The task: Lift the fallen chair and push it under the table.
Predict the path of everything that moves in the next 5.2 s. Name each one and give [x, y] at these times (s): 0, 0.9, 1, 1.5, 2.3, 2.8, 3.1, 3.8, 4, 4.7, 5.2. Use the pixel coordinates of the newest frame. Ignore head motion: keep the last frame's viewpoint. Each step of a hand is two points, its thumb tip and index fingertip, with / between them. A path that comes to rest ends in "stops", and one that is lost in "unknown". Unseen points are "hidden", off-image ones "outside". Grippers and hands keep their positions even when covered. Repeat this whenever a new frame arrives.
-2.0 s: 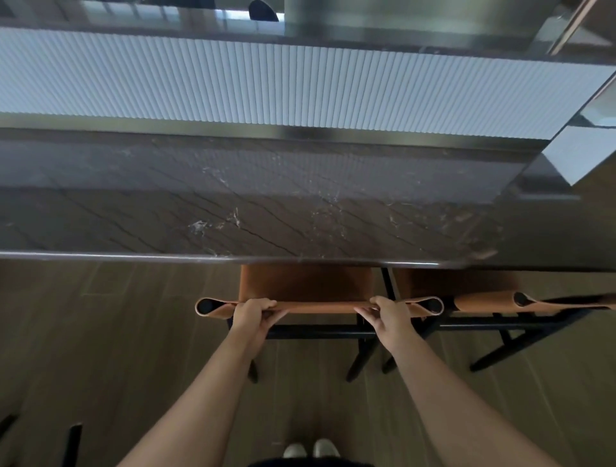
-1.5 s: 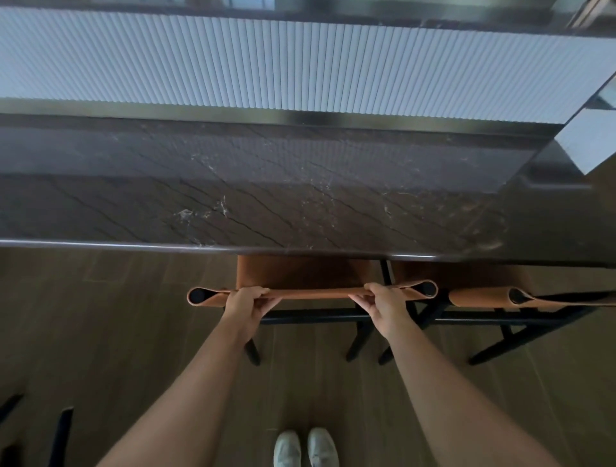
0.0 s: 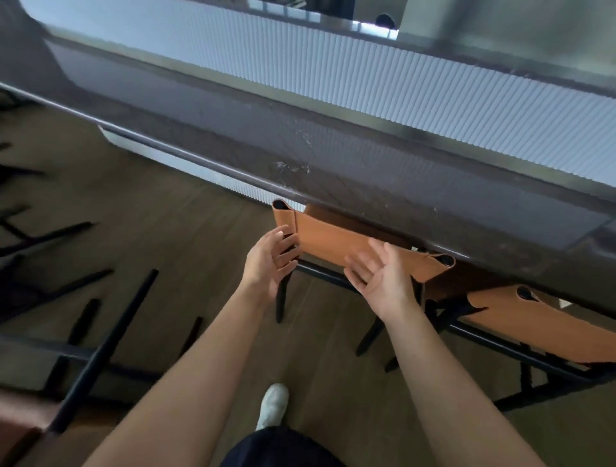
left hand: [281, 234]/[290, 228] outside outside outside outside outside outside outside outside outside outside
right hand: [380, 244]/[367, 241] outside outside outside outside outside outside outside outside outside outside

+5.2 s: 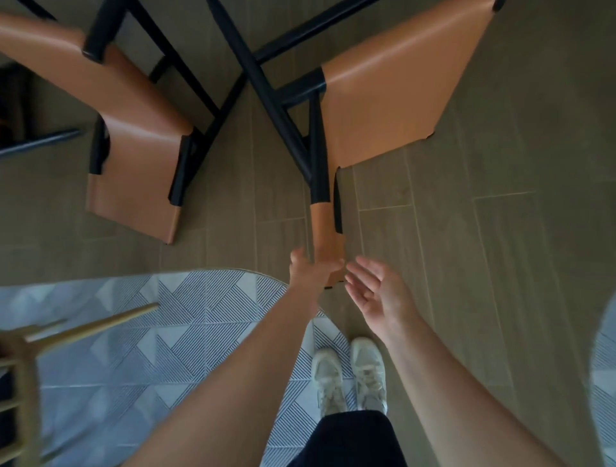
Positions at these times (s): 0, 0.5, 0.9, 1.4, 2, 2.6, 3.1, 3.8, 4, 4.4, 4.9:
tan leather chair with black frame: [356, 120] [356, 120] [354, 117] [371, 90] [367, 48] [331, 9] outside outside outside [310, 17] [304, 49]
left hand: [343, 261]/[306, 251] [337, 265]/[316, 257] [355, 256]/[337, 245] [401, 207]/[383, 198] outside outside outside outside outside outside outside
right hand: [362, 263]/[353, 260] [361, 272]/[349, 275] [359, 268]/[343, 275] [393, 240]/[393, 221] [435, 79]/[434, 69] outside outside outside outside outside outside

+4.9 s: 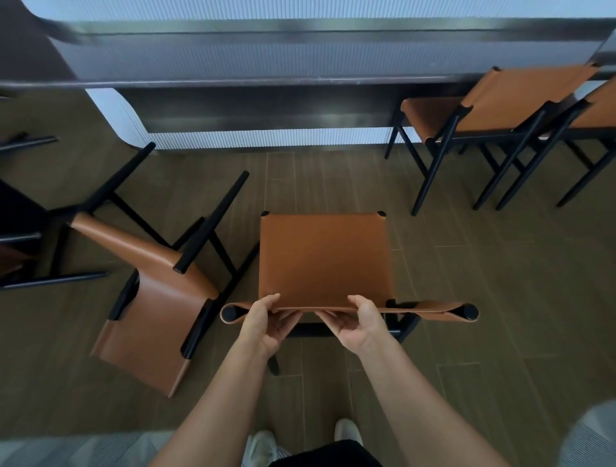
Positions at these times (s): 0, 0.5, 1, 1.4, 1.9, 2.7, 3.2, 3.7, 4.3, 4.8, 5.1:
tan leather chair with black frame: [325, 284] [334, 281] [344, 262] [340, 230] [333, 185] [335, 159] [353, 124] [368, 79] [375, 82] [373, 88] [370, 88]
left hand: [284, 296]/[286, 299] [290, 290]/[292, 296] [293, 260]/[294, 264] [289, 213]/[294, 211] [293, 144]/[297, 150] [306, 106]/[311, 110] [324, 71]/[331, 71] [339, 38]/[344, 36] [351, 56]/[354, 54] [355, 52]/[351, 68] [353, 61]/[353, 70]
right hand: [342, 296]/[339, 298] [386, 291]/[383, 296] [380, 261]/[380, 260] [377, 208]/[376, 207] [370, 148]/[374, 149] [367, 113]/[365, 115] [385, 82]/[384, 82] [394, 38]/[392, 37] [400, 59]/[399, 56] [398, 67]/[398, 66] [398, 63]/[397, 63]

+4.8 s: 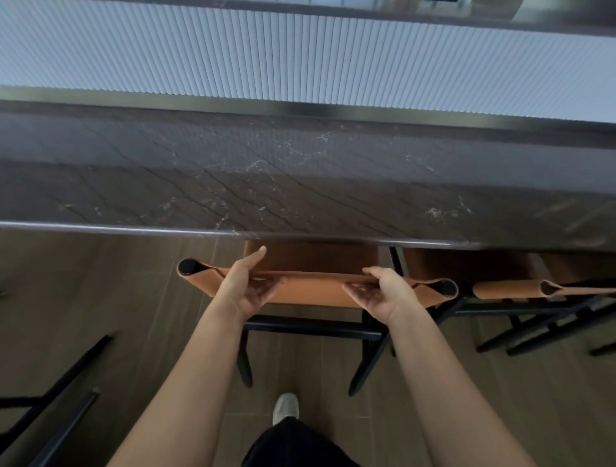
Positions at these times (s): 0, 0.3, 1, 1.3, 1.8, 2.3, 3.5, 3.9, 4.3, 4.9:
tan leather chair with black frame: [316, 287] [312, 284] [310, 286] [317, 281] [317, 263] [316, 266] [328, 280] stops
left hand: [272, 252]/[271, 266] [271, 260]/[275, 268] [270, 282]/[273, 278] [290, 289]/[295, 289] [283, 263]/[285, 260] [283, 263]/[288, 261] [281, 259]/[280, 261] [222, 311]/[225, 291] outside unknown
right hand: [359, 273]/[358, 274] [359, 271]/[357, 269] [362, 283]/[362, 275] [370, 289]/[373, 279] [358, 265]/[365, 260] [360, 264]/[366, 260] [363, 260]/[354, 265] [321, 267]/[299, 273] [181, 389]/[156, 397] outside

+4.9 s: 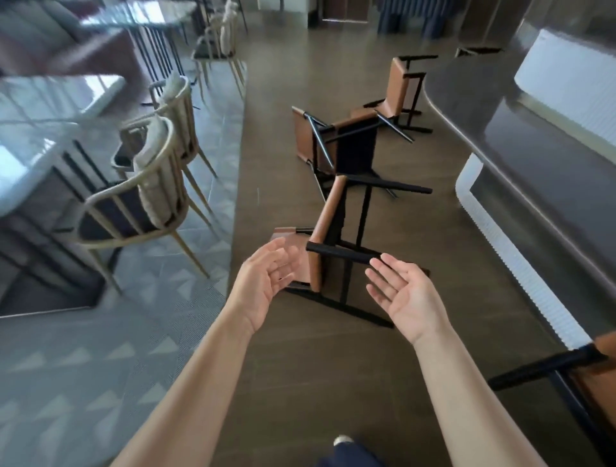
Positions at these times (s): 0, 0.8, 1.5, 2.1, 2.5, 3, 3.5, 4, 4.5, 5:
tan leather chair with black frame: [325, 246] [325, 246] [325, 246] [325, 246] [325, 246] [325, 246] [325, 246] [325, 246] [325, 246] [307, 250]
left hand: [282, 252]/[287, 238] [204, 170]/[209, 166] [188, 139]/[194, 135] [223, 145]/[229, 144] [236, 174]/[241, 174] [254, 218]/[257, 218] [265, 238]/[267, 239] [268, 244]/[269, 246] [267, 249]/[269, 252] [261, 251]/[262, 250]
right hand: [396, 266]/[380, 258] [275, 167]/[265, 166] [235, 153]/[231, 151] [254, 156]/[252, 155] [258, 181]/[256, 178] [268, 225]/[266, 222] [277, 244]/[276, 241] stops

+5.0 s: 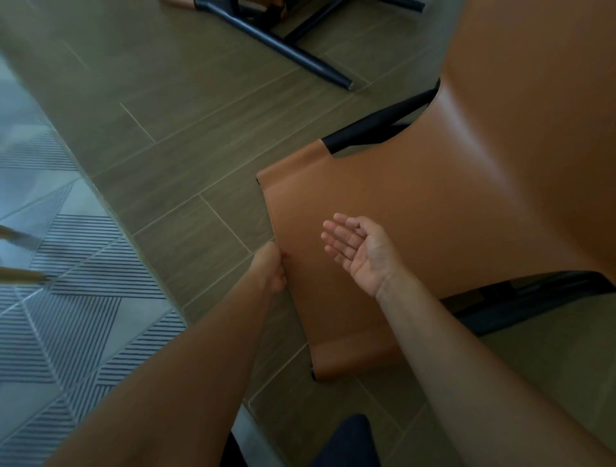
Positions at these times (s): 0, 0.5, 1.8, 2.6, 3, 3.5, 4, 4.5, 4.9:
tan leather chair with black frame: [491, 168] [504, 174] hidden hidden hidden hidden hidden hidden hidden
right hand: [346, 222]/[331, 216] [373, 231]/[354, 221] unknown

